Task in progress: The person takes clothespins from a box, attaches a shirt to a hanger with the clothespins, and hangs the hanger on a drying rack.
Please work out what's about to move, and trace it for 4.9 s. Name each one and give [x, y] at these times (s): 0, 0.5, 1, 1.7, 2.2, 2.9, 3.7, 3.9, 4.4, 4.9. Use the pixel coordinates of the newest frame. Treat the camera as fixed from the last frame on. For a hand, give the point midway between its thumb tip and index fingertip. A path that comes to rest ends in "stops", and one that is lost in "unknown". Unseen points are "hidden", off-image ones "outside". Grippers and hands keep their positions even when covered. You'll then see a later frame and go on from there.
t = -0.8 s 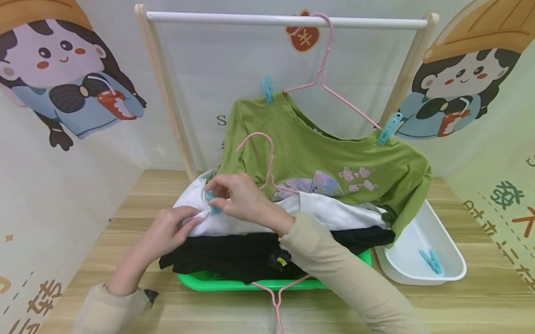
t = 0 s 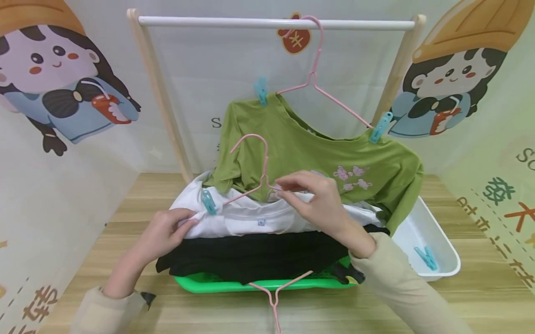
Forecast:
teal clothespin: [426, 258] [426, 258] [426, 258] [426, 258] [434, 269] [422, 258] [400, 239] [374, 218] [334, 187] [321, 187]
right hand: [271, 188] [356, 192] [405, 197] [398, 236] [402, 247] [399, 243] [377, 228] [356, 211] [327, 179] [316, 180]

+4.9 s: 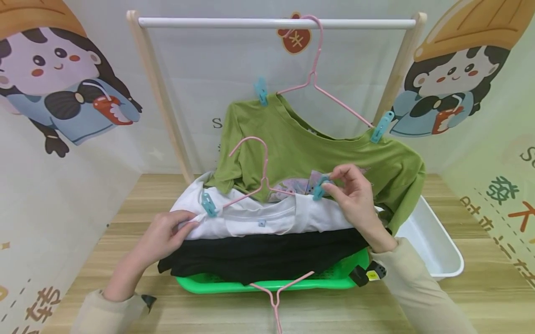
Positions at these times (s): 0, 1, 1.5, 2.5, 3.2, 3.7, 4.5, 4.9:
white T-shirt: [271, 217] [271, 218] [272, 218] [272, 179] [279, 165] stops
pink hanger: [265, 183] [265, 183] [265, 184] [275, 92] [287, 65] [282, 76] [284, 78] [285, 79]
teal clothespin: [209, 204] [210, 205] [208, 205] [203, 111] [221, 78] [223, 90] [229, 92] [233, 90]
teal clothespin: [321, 187] [319, 191] [320, 192] [344, 118] [347, 90] [341, 99] stops
left hand: [196, 220] [196, 221] [196, 221] [189, 132] [205, 101] [209, 112] [215, 115] [208, 126]
right hand: [317, 180] [313, 183] [322, 209] [346, 151] [347, 130] [343, 137] stops

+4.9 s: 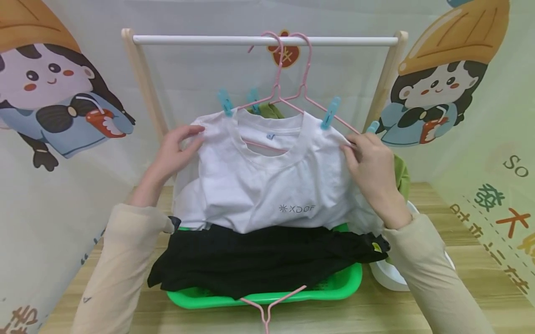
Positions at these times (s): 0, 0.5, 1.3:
left hand: [202, 138] [186, 209] [187, 262]
right hand: [332, 144] [367, 146] [391, 202]

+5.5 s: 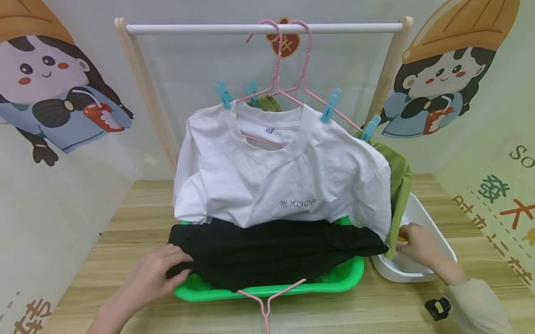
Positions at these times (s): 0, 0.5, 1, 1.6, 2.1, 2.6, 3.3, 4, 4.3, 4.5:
black printed T-shirt: [267, 251] [268, 246] [267, 245] [264, 240] [262, 242] [261, 245] [259, 252] stops
pink hanger: [265, 306] [262, 290] [260, 229] [258, 197] [259, 197] [260, 176] [261, 191] [262, 185] [264, 187] [265, 191]
yellow clothespin: [402, 239] [418, 241] [421, 243] [328, 240] [260, 221] [226, 217] [217, 221] [207, 226] stops
left hand: [191, 259] [189, 251] [187, 243] [190, 235] [191, 234] [190, 237] [191, 236] [184, 237] stops
right hand: [381, 238] [403, 241] [407, 243] [324, 237] [265, 217] [235, 207] [206, 217] [204, 210] [202, 209] [201, 215]

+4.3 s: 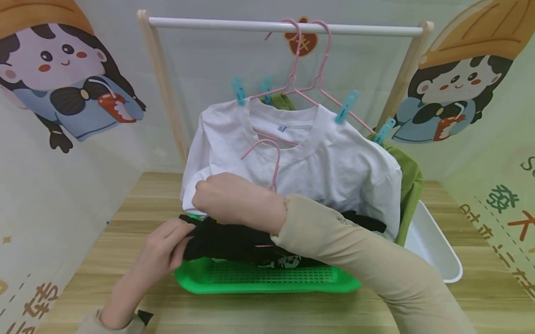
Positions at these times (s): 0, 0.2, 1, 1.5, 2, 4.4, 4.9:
pink hanger: [273, 185] [275, 188] [266, 175] [266, 193] stops
right hand: [212, 203] [210, 208] [228, 206] [328, 201] [419, 204] unknown

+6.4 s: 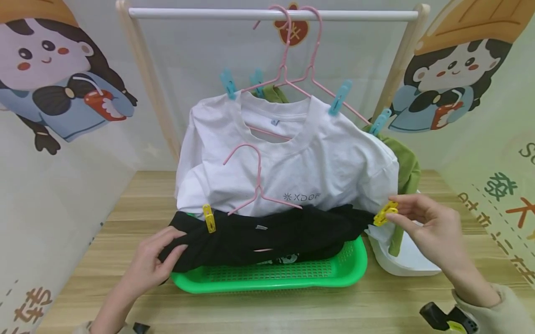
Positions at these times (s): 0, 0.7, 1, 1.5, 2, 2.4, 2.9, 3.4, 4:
black printed T-shirt: [267, 238] [268, 237] [267, 237] [267, 237] [267, 238] [267, 239] [261, 221] [253, 182] [254, 159]
pink hanger: [258, 191] [260, 192] [260, 192] [259, 192] [260, 194] [260, 196] [250, 163] [240, 86] [244, 47]
yellow clothespin: [209, 218] [208, 219] [208, 219] [206, 220] [206, 221] [207, 222] [193, 191] [175, 112] [184, 72]
yellow clothespin: [385, 213] [325, 204] [322, 206] [320, 207] [320, 208] [322, 211] [325, 182] [323, 123] [321, 85]
left hand: [188, 237] [187, 237] [186, 238] [184, 238] [184, 239] [185, 238] [174, 210] [158, 140] [167, 100]
right hand: [374, 206] [318, 197] [316, 199] [313, 202] [311, 204] [314, 219] [317, 193] [318, 141] [317, 107]

